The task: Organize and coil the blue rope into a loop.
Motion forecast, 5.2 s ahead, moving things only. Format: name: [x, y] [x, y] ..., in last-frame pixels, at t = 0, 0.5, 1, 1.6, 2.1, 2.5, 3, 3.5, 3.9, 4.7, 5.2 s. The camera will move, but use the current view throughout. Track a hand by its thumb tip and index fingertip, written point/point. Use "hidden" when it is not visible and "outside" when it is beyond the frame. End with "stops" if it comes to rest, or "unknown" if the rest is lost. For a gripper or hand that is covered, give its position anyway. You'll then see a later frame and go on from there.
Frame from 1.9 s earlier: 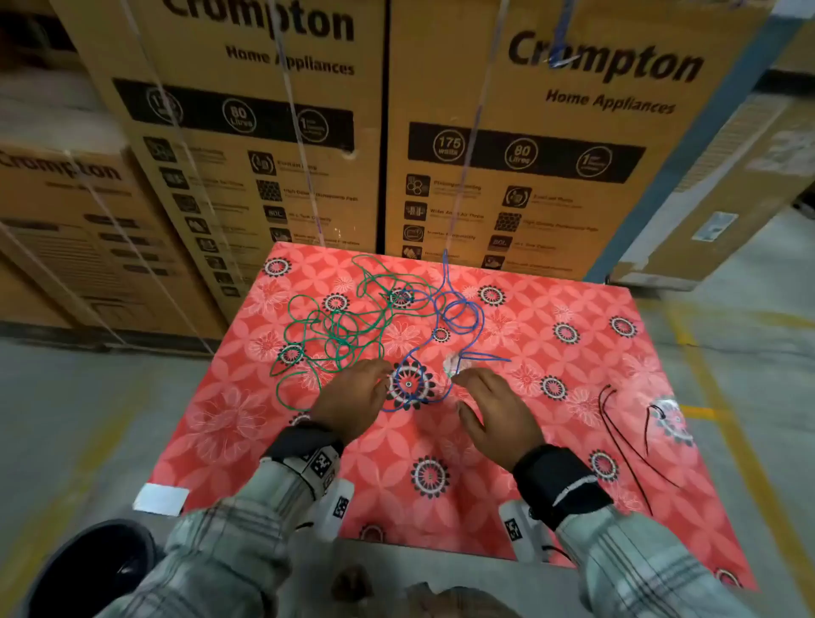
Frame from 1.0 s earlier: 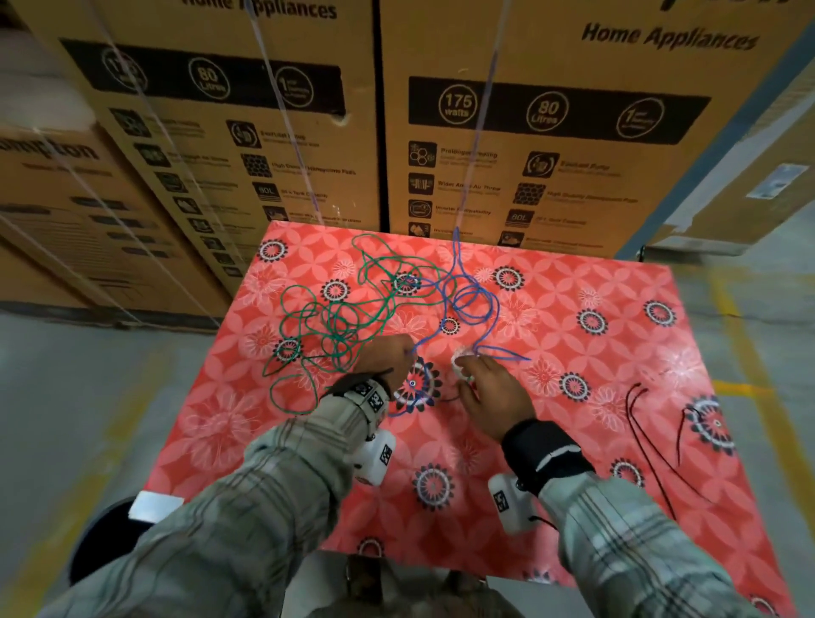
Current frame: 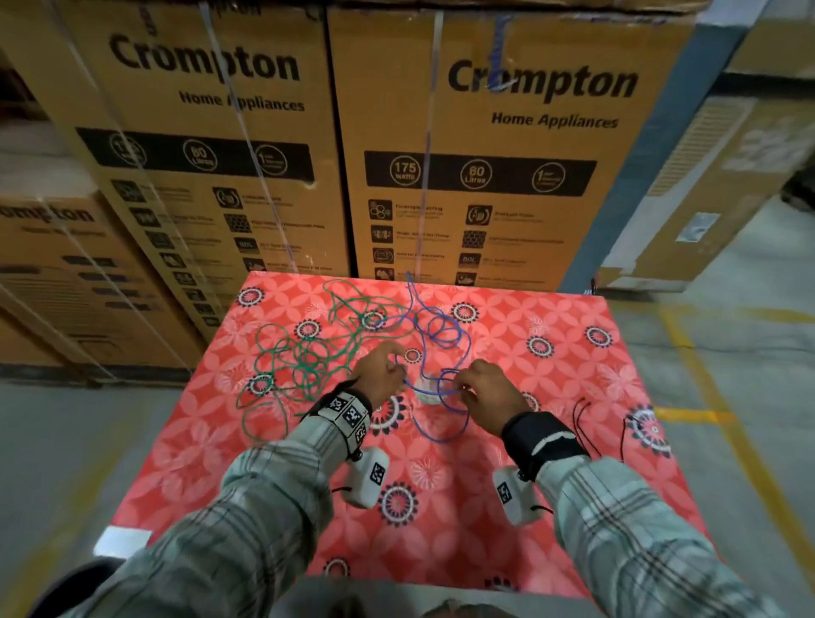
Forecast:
blue rope: [437, 357] [458, 334] [455, 284] [416, 253] [424, 310] [444, 328] [444, 328] [433, 311] [430, 322] [426, 331] [433, 336]
left hand: [397, 368]/[405, 357] [428, 291]/[441, 300] [457, 202]/[483, 215] [410, 153]/[438, 158] [391, 185]/[407, 173] [425, 235]/[446, 239] [424, 247]/[436, 262] [400, 192]/[414, 190] [391, 194]/[415, 195] [374, 202]/[388, 197] [392, 234]/[410, 226]
right hand: [466, 396]/[457, 393] [486, 284]/[479, 286] [471, 221]/[462, 243] [427, 290]/[418, 286] [440, 281]/[429, 278] [453, 214]/[456, 217] [450, 210]/[456, 224] [432, 265]/[414, 254] [415, 289]/[414, 291] [426, 285]/[428, 302] [414, 277]/[403, 279]

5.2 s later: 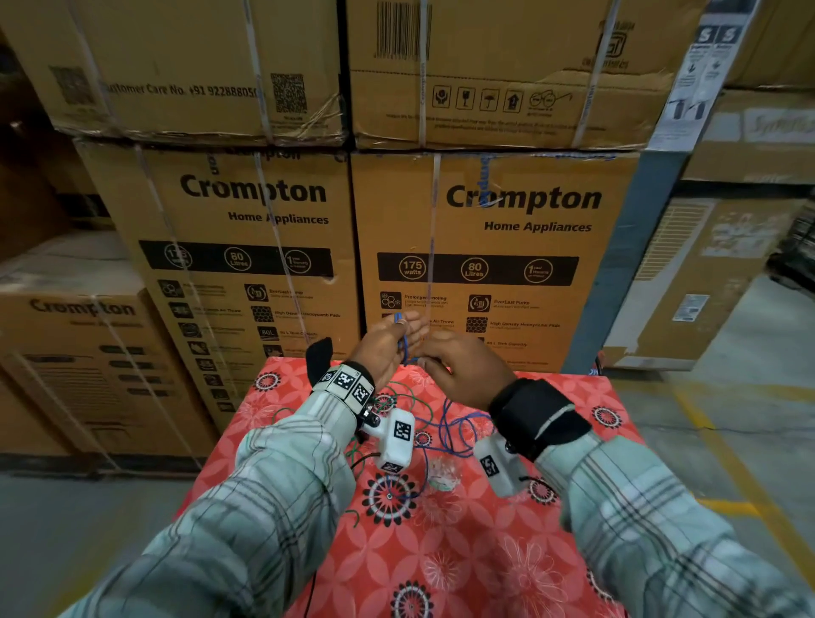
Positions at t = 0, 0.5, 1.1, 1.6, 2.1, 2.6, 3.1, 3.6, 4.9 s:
blue rope: [443, 418] [450, 404] [439, 362] [429, 368] [439, 445] [438, 454] [428, 372] [402, 333] [434, 349]
left hand: [404, 325]/[419, 318] [433, 336]/[454, 344] [433, 301]/[452, 310] [411, 298]/[429, 301] [418, 372]/[425, 389] [424, 398]/[439, 409] [414, 330]/[420, 335] [396, 291]/[406, 296] [420, 319]/[425, 321]
right hand: [424, 363]/[415, 366] [444, 311]/[446, 305] [449, 342]/[445, 354] [436, 360]/[438, 374] [425, 383]/[422, 386] [427, 366]/[431, 363] [447, 344]/[441, 364] [420, 394]/[421, 396] [443, 348]/[436, 377]

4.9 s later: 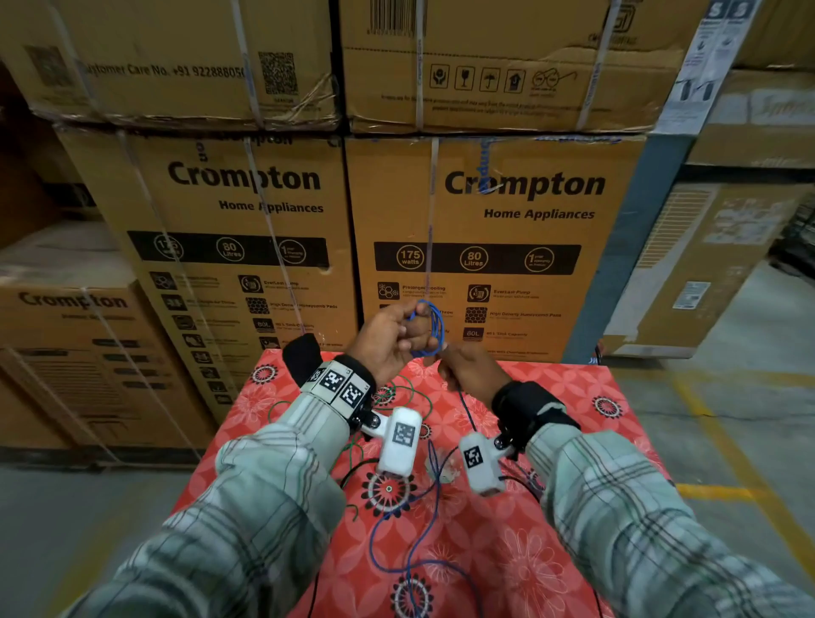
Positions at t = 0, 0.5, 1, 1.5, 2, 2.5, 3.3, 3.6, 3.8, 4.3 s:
blue rope: [433, 342] [406, 348] [433, 365] [437, 353] [430, 351] [433, 355] [430, 342] [388, 301] [385, 309] [394, 287]
left hand: [418, 311]/[423, 313] [404, 318]/[414, 324] [431, 352]/[444, 366] [423, 322]/[422, 338] [416, 322]/[415, 338] [422, 330]/[433, 342] [417, 319]/[411, 325] [365, 280]/[364, 285] [369, 285]/[372, 291] [368, 269]/[367, 273]
right hand: [442, 341]/[435, 370] [426, 364]/[425, 370] [442, 333]/[463, 334] [455, 314]/[468, 346] [443, 332]/[427, 326] [443, 336]/[441, 348] [455, 337]/[466, 347] [453, 357]/[468, 360] [430, 388]/[443, 386] [468, 352]/[476, 361]

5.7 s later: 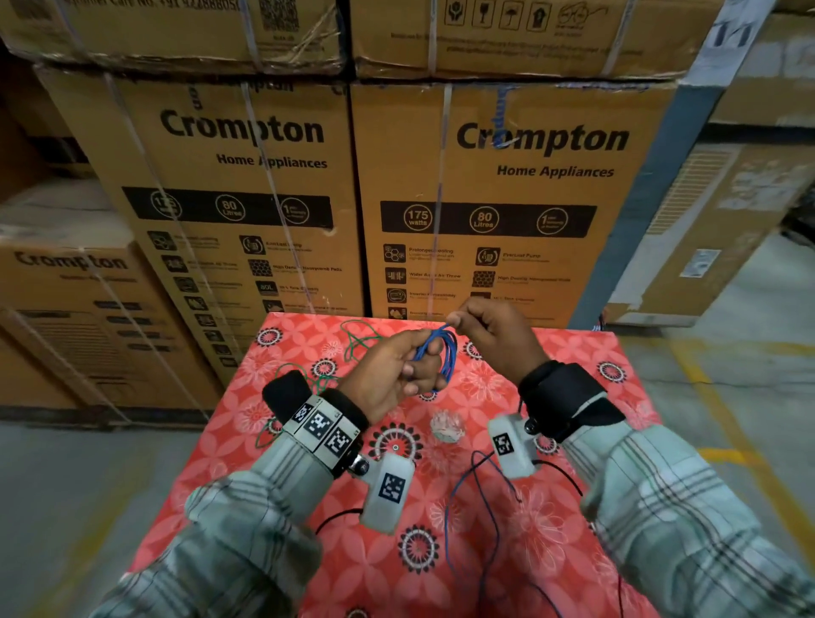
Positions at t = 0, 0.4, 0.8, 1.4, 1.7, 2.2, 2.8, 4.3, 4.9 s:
blue rope: [441, 354] [420, 312] [389, 296] [428, 349] [441, 354] [438, 338] [369, 277] [426, 317] [360, 276]
left hand: [429, 333]/[434, 355] [395, 282]/[394, 299] [372, 259]/[387, 269] [429, 317]/[446, 336] [436, 334]/[445, 348] [423, 305]/[416, 326] [348, 247]/[358, 253] [409, 294]/[416, 314] [340, 252]/[345, 258]
right hand: [449, 310]/[470, 333] [466, 344]/[468, 358] [443, 360]/[443, 365] [442, 318]/[457, 320] [432, 321]/[457, 324] [449, 307]/[448, 340] [447, 363]/[448, 366] [447, 332]/[435, 335] [467, 349]/[471, 353]

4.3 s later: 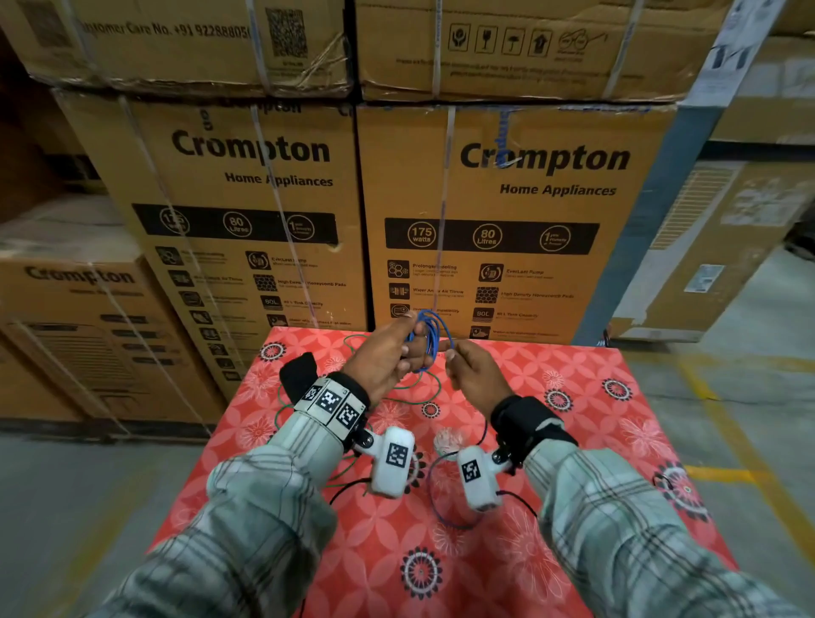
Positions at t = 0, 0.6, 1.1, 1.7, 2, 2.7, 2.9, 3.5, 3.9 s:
blue rope: [429, 336] [364, 295] [391, 317] [431, 367] [426, 363] [409, 348] [411, 345] [409, 333] [415, 338]
left hand: [412, 313]/[420, 333] [345, 271]/[350, 278] [383, 280]/[396, 294] [418, 334]/[428, 358] [415, 331]/[414, 351] [397, 318]/[398, 333] [398, 312]/[397, 329] [392, 311]/[400, 322] [401, 311]/[407, 331]
right hand: [450, 351]/[438, 353] [471, 368]/[474, 372] [430, 358]/[428, 365] [439, 331]/[454, 347] [450, 350]/[456, 367] [454, 342]/[466, 351] [467, 348]/[469, 344] [458, 355]/[466, 351] [480, 363]/[470, 351]

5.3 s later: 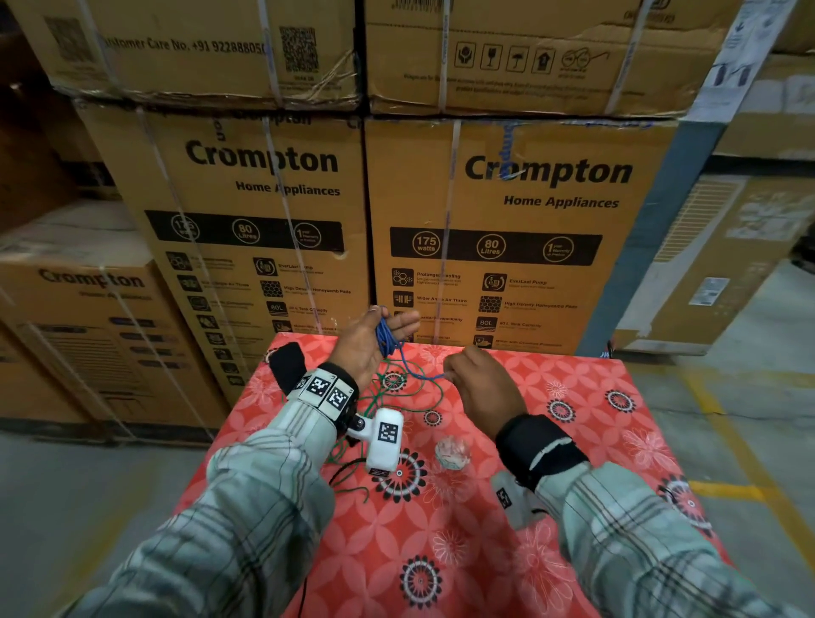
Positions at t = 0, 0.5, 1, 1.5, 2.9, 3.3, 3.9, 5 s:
blue rope: [387, 340] [423, 371] [436, 376] [410, 345] [412, 369] [416, 363] [421, 371] [431, 338]
left hand: [377, 305]/[388, 315] [428, 342]/[439, 361] [430, 343]/[432, 371] [388, 316]/[396, 333] [425, 347]/[422, 365] [421, 337]/[423, 361] [413, 344]/[414, 362] [414, 307]/[420, 326]
right hand: [447, 370]/[451, 378] [436, 344]/[445, 346] [453, 337]/[463, 334] [470, 368]/[464, 364] [438, 344]/[444, 357] [480, 306]/[438, 326] [462, 343]/[443, 311] [458, 350]/[450, 348]

